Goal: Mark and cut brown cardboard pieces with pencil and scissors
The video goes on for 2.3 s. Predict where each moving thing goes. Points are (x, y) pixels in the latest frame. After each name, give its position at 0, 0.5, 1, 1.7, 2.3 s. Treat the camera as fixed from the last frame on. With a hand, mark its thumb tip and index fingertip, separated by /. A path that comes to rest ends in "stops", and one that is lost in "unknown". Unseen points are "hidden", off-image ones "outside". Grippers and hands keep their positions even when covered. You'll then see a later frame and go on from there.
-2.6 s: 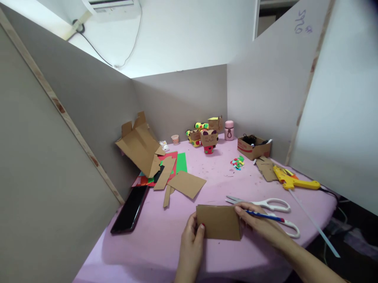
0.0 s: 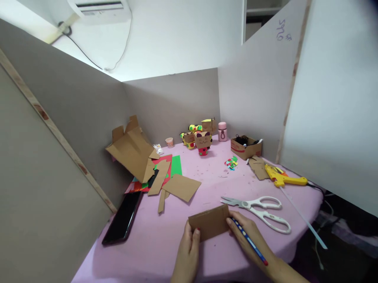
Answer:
larger brown cardboard piece: (210, 222) (211, 226) (208, 223) (222, 215) (228, 251)
blue pencil: (248, 239) (252, 225) (213, 175) (219, 179) (219, 179)
left hand: (198, 226)/(199, 215) (198, 228)/(201, 212) (197, 228)/(200, 216) (179, 218)/(166, 208) (225, 251)/(221, 231)
right hand: (226, 217)/(220, 217) (227, 217)/(222, 223) (215, 175)/(216, 171) (232, 204)/(232, 215) (246, 240)/(256, 253)

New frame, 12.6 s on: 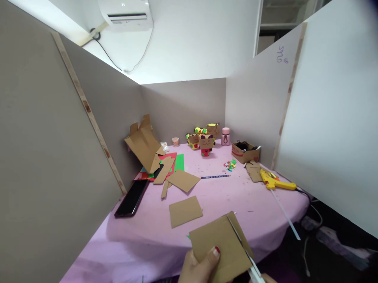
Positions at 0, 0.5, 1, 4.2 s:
larger brown cardboard piece: (221, 246) (217, 229) (220, 238) (222, 247)
white-handled scissors: hidden hidden (250, 229) (259, 237)
left hand: (220, 247)/(225, 247) (216, 226)/(217, 227) (219, 235)/(224, 230) (216, 244)/(217, 236)

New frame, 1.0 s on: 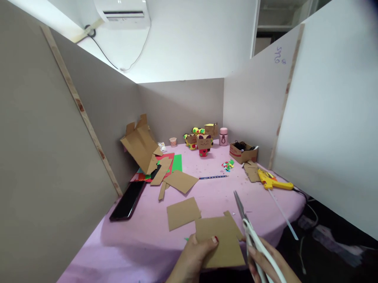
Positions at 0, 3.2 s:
larger brown cardboard piece: (219, 241) (222, 250)
white-handled scissors: (249, 231) (259, 240)
left hand: (219, 238)/(223, 233) (216, 248)/(217, 239)
right hand: (246, 244)/(240, 241) (247, 269)/(245, 244)

